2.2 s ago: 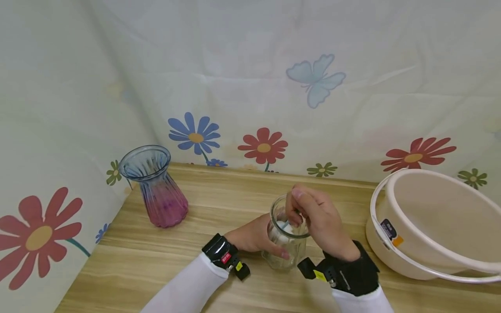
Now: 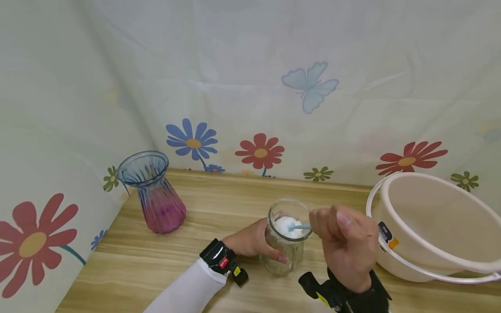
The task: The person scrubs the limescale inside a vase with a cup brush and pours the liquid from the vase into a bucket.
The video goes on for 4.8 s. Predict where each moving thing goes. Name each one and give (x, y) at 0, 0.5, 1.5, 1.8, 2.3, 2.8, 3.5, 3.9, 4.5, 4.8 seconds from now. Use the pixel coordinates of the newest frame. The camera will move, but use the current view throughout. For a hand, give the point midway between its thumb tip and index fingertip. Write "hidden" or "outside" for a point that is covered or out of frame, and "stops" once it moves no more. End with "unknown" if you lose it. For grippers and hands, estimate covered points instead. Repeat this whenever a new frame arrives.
cup brush with blue handle and white sponge head: (301, 227) (296, 226) (290, 228) (295, 222) (302, 222) (298, 222) (292, 226) stops
right hand: (344, 223) (325, 214) (302, 206) (310, 203) (324, 206) (310, 200) (293, 201) (294, 199) (298, 191) (298, 193)

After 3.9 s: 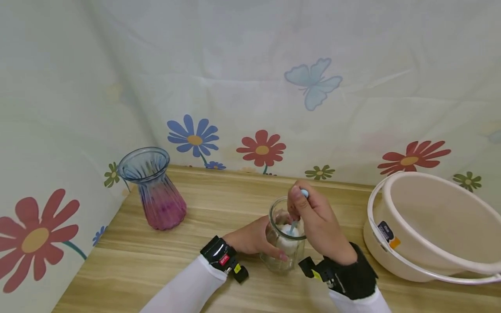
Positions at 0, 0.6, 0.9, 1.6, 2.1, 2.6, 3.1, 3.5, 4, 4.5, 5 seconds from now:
cup brush with blue handle and white sponge head: (294, 225) (297, 221) (296, 223) (305, 221) (301, 223) (298, 227) (297, 223) (296, 225) (295, 230) (303, 224) (308, 223)
right hand: (295, 198) (300, 190) (300, 192) (334, 203) (313, 198) (300, 198) (301, 194) (296, 196) (293, 196) (318, 195) (337, 199)

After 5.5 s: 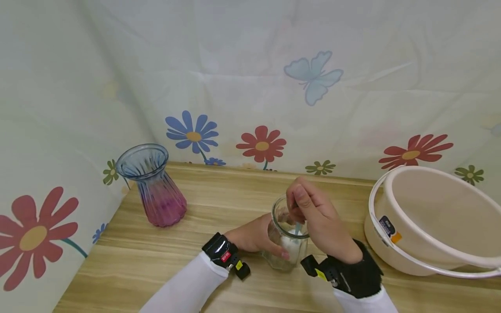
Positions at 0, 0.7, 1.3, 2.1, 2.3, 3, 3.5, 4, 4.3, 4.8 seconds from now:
cup brush with blue handle and white sponge head: (297, 227) (297, 227) (298, 228) (308, 216) (306, 217) (293, 226) (292, 228) (292, 227) (297, 223) (314, 216)
right hand: (296, 196) (293, 196) (300, 200) (339, 188) (333, 190) (296, 197) (295, 200) (303, 200) (321, 196) (359, 195)

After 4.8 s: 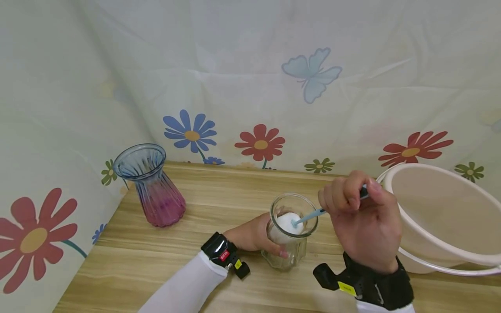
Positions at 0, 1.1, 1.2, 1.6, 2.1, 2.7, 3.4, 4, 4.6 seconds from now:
cup brush with blue handle and white sponge head: (312, 216) (286, 236) (285, 236) (286, 231) (300, 217) (311, 215) (291, 220) (287, 224) (295, 217)
right hand: (357, 194) (295, 204) (293, 205) (300, 200) (334, 195) (363, 196) (314, 195) (304, 199) (324, 193)

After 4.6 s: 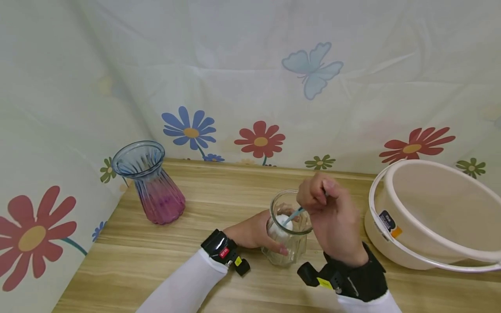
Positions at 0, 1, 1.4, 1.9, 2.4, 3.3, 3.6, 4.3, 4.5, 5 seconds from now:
cup brush with blue handle and white sponge head: (295, 215) (315, 212) (306, 214) (290, 216) (285, 225) (303, 212) (313, 213) (307, 212) (301, 212) (292, 215)
right hand: (325, 191) (376, 201) (351, 196) (317, 197) (299, 195) (337, 192) (366, 198) (350, 198) (338, 196) (311, 193)

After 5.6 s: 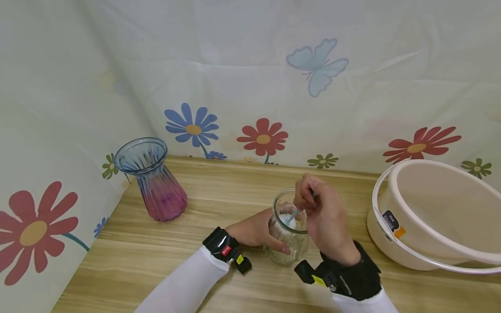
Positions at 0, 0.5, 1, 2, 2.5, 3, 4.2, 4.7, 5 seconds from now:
cup brush with blue handle and white sponge head: (294, 215) (304, 213) (316, 215) (299, 214) (297, 214) (303, 213) (311, 214) (301, 213) (298, 213)
right hand: (313, 190) (335, 196) (365, 212) (317, 196) (312, 192) (317, 190) (344, 204) (313, 192) (303, 189)

